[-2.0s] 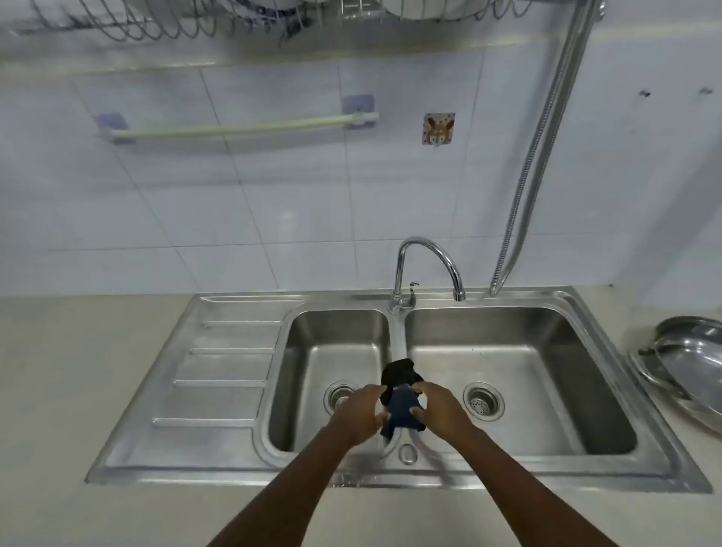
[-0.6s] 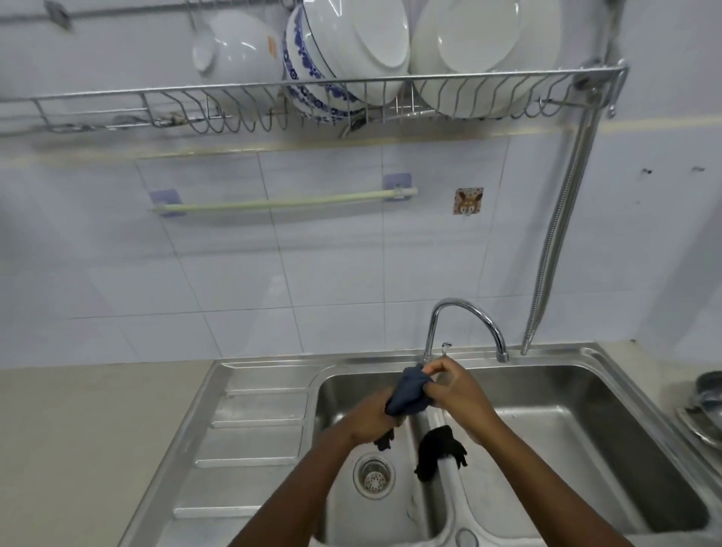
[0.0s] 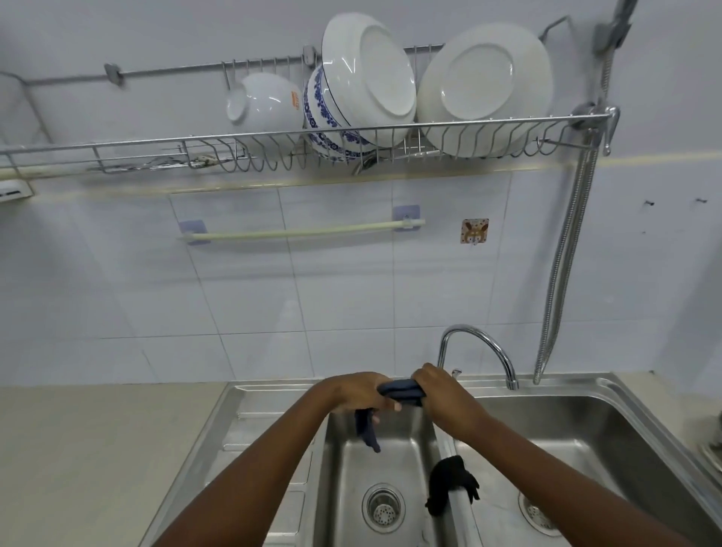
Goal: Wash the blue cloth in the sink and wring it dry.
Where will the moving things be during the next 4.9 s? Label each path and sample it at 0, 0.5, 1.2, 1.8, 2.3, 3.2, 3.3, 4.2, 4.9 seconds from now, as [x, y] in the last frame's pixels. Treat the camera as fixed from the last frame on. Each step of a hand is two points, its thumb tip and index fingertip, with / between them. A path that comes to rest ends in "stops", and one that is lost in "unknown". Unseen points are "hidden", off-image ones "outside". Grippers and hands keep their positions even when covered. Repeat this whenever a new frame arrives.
left hand: [402, 409]/[400, 408] [372, 393]/[371, 389] [387, 400]/[383, 396] [386, 403]/[385, 398] [383, 395]/[372, 394] [380, 397]/[374, 399] [380, 398]/[375, 395] [375, 390]/[366, 405] [319, 357]/[332, 358]
right hand: [429, 396]/[419, 392] [416, 402]/[420, 395] [410, 402]/[413, 387] [404, 408]/[410, 400] [414, 399]/[413, 392] [389, 396]/[399, 414] [402, 388]/[401, 404] [406, 385]/[415, 385] [442, 349]/[440, 362]

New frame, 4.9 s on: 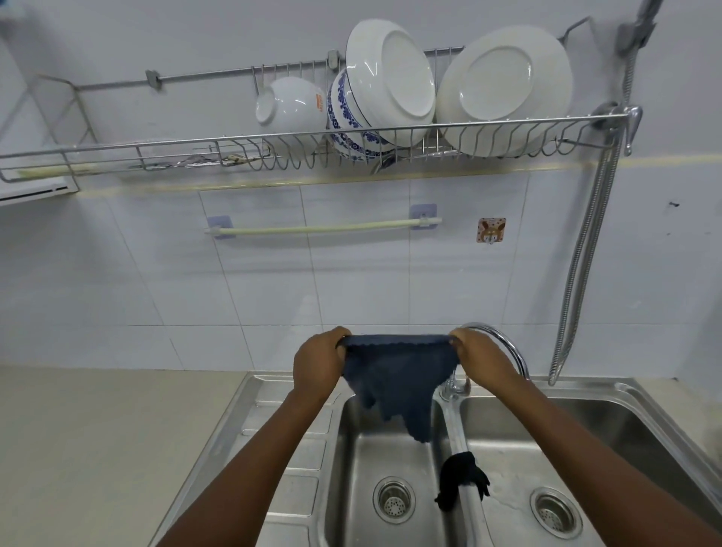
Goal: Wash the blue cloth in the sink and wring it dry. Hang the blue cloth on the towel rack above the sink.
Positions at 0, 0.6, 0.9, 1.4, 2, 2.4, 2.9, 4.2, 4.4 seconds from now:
blue cloth: [399, 377] [396, 390] [392, 400] [369, 386] [318, 245] [319, 258] [302, 256] [280, 253] [280, 253]
left hand: [336, 347]/[348, 348] [330, 360]/[347, 361] [327, 360]/[339, 362] [293, 344]/[301, 352] [257, 219]/[267, 211] [267, 222]/[265, 223] [240, 234]/[249, 232] [294, 277]/[296, 262] [339, 303]/[335, 281]
right hand: [455, 343]/[453, 356] [454, 358]/[444, 369] [451, 364]/[446, 374] [426, 336]/[413, 340] [358, 199]/[345, 199] [346, 222]/[351, 224] [339, 224]/[347, 231] [345, 267]/[345, 247] [379, 300]/[380, 279]

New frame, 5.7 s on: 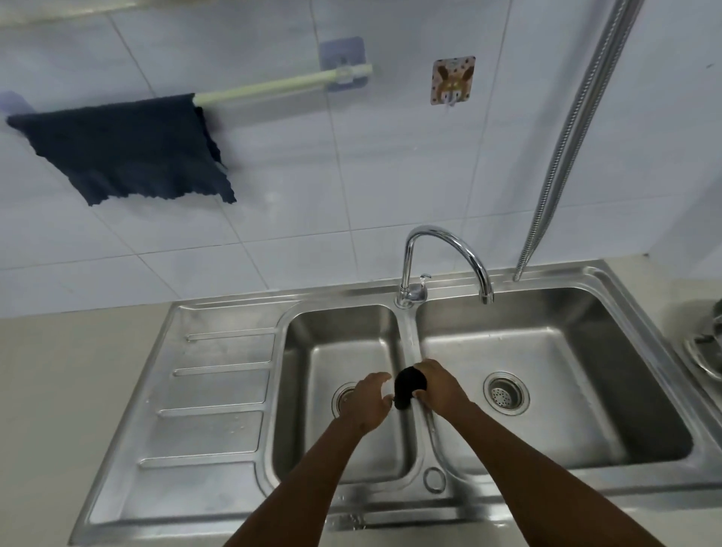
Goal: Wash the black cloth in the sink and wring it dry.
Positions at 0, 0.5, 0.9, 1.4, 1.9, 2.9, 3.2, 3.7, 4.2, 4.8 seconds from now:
black cloth: [408, 385] [407, 381] [382, 366] [344, 362] [332, 344] [324, 329] [328, 334] [324, 342] [327, 337] [324, 349]
left hand: [392, 395]/[387, 373] [391, 408]/[381, 371] [385, 382]/[387, 362] [360, 370]/[362, 372] [333, 340]/[331, 343] [323, 330]/[323, 329] [321, 334]/[323, 323] [325, 340]/[330, 340] [324, 335]/[314, 329] [307, 340]/[315, 327]
right hand: [416, 396]/[410, 372] [416, 383]/[410, 367] [397, 356]/[398, 345] [373, 365]/[359, 343] [361, 336]/[358, 324] [343, 331]/[352, 313] [343, 333]/[354, 330] [350, 331]/[348, 315] [343, 334]/[355, 333] [345, 359]/[349, 361]

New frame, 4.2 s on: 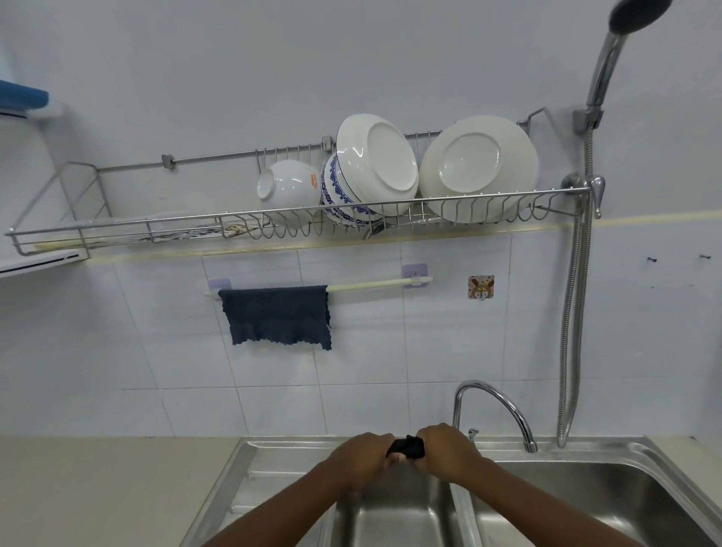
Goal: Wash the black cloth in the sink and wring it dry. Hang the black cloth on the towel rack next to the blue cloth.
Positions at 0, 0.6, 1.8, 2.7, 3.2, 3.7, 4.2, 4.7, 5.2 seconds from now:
black cloth: [407, 448] [404, 459] [405, 454] [410, 428] [399, 430] [389, 399] [388, 414] [369, 386] [354, 300]
left hand: [400, 453]/[389, 451] [383, 460]/[389, 450] [384, 431]/[393, 432] [358, 378]/[360, 389] [323, 367]/[335, 370] [317, 352]/[328, 356] [305, 347]/[317, 352] [290, 367]/[299, 347] [294, 265]/[302, 255]
right hand: [413, 457]/[423, 458] [415, 480]/[418, 483] [426, 398]/[429, 405] [427, 385]/[441, 392] [441, 374]/[446, 379] [452, 361]/[454, 371] [451, 348]/[444, 353] [434, 325]/[427, 335] [399, 252]/[391, 247]

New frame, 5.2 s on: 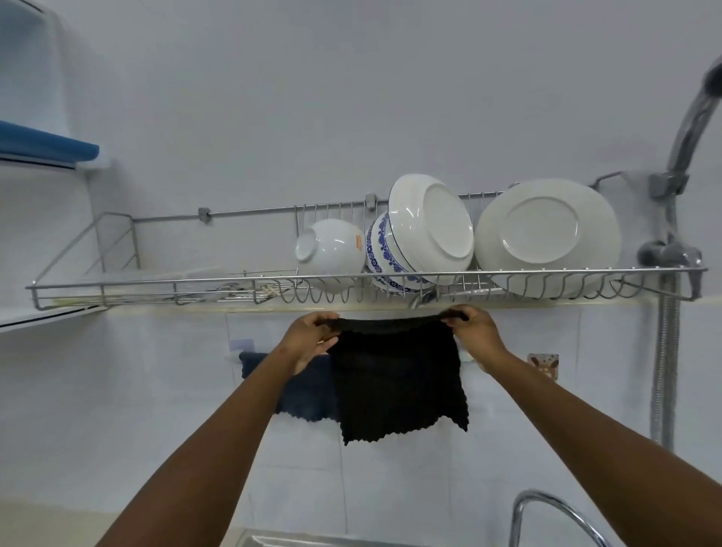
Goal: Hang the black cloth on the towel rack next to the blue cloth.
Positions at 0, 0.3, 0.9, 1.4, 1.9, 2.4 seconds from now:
left hand: [329, 331]/[338, 319] [340, 357]/[350, 349] [342, 346]/[336, 343] [341, 343]/[329, 346] [339, 360]/[340, 361] [338, 386]/[336, 346]
right hand: [449, 322]/[440, 316] [428, 354]/[428, 354] [425, 356]/[438, 357] [438, 369]/[446, 359] [452, 359]/[459, 362] [456, 364]/[453, 344]

